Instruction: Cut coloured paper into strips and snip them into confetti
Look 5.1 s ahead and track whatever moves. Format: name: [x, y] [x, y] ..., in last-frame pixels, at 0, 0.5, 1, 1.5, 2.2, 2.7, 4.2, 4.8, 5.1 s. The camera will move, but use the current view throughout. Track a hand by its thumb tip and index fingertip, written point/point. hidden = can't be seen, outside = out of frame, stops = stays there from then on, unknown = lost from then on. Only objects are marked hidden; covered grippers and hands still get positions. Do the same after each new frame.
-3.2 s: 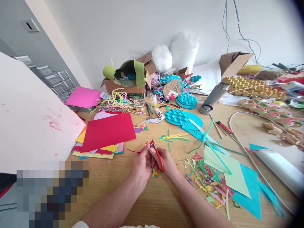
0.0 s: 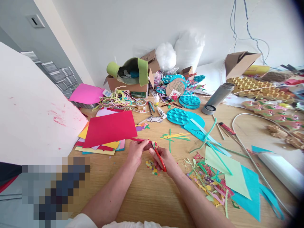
red paper strip: [139, 141] [139, 141] [140, 148] [140, 155] [143, 161] [145, 149] [142, 154] stops
left hand: [151, 141]/[150, 142] [151, 141]/[150, 142] [152, 146]/[151, 145] [127, 136]/[137, 140] [155, 155]/[152, 158] [149, 142]/[149, 143] [150, 145]/[149, 147] stops
right hand: [148, 150]/[154, 157] [148, 151]/[154, 156] [150, 148]/[157, 151] [152, 150]/[157, 150] [150, 152]/[155, 151] [150, 149]/[151, 155] [145, 154]/[151, 158] stops

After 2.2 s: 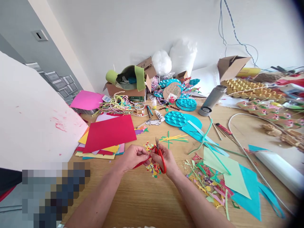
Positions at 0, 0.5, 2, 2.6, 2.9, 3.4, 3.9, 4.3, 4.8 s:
red-handled scissors: [159, 155] [157, 156] [155, 159] [156, 158] [156, 158] [157, 157] [156, 158] stops
red paper strip: [142, 163] [143, 151] [141, 157] [141, 157] [141, 156] [139, 152] [135, 157] [133, 159] [133, 159]
left hand: [153, 157]/[151, 159] [147, 144]/[147, 145] [148, 147]/[147, 150] [149, 147]/[148, 150] [149, 148]/[147, 150] [147, 146]/[145, 149] [145, 147]/[145, 148] stops
right hand: [148, 154]/[154, 153] [148, 151]/[150, 157] [144, 156]/[150, 161] [145, 155]/[151, 160] [146, 154]/[152, 160] [147, 152]/[153, 160] [145, 155]/[151, 161] stops

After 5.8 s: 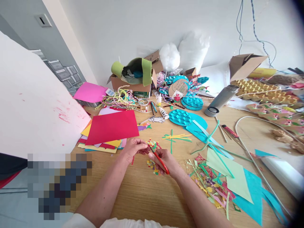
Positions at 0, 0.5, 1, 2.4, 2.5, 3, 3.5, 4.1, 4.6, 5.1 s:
red paper strip: [134, 156] [133, 157] [142, 156] [145, 158] [145, 157] [143, 156] [136, 156] stops
right hand: [146, 156]/[156, 160] [147, 155]/[157, 159] [148, 151]/[153, 157] [150, 149]/[154, 156] [150, 148]/[154, 156] [151, 148]/[155, 156] [148, 152]/[154, 159] [147, 153]/[155, 159] stops

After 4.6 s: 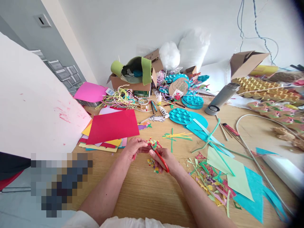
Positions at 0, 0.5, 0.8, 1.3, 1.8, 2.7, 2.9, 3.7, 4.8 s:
red paper strip: [135, 155] [134, 155] [134, 155] [134, 154] [142, 155] [145, 157] [145, 157] [145, 157] [136, 154]
right hand: [147, 152]/[155, 159] [146, 153]/[155, 159] [147, 153]/[156, 159] [148, 152]/[157, 158] [150, 148]/[153, 155] [150, 147]/[153, 154] [150, 146]/[153, 154] [151, 147]/[155, 155] [148, 151]/[155, 160]

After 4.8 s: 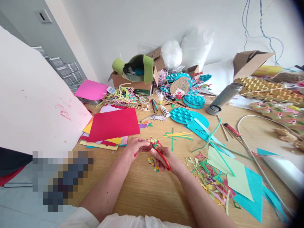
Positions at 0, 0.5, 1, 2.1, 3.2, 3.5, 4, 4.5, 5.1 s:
red paper strip: [137, 153] [136, 153] [136, 153] [135, 153] [135, 153] [135, 153] [143, 152] [148, 153] [149, 151]

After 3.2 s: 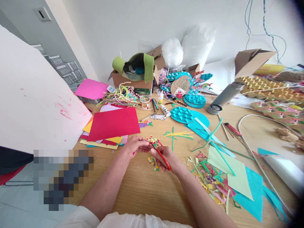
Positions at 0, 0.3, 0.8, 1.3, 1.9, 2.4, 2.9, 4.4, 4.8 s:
red paper strip: [135, 152] [135, 152] [143, 151] [148, 153] [149, 150] [149, 149] [146, 145] stops
left hand: [150, 144]/[150, 143] [150, 144]/[151, 143] [154, 141]/[152, 140] [155, 141]/[154, 141] [155, 142]/[154, 141] [156, 142]/[154, 142] [152, 142]/[152, 141] stops
right hand: [149, 152]/[156, 157] [149, 151]/[156, 157] [152, 145]/[156, 153] [151, 145]/[155, 154] [151, 145]/[155, 154] [152, 145]/[156, 153] [151, 147]/[155, 155] [149, 150]/[156, 157] [149, 150]/[157, 157]

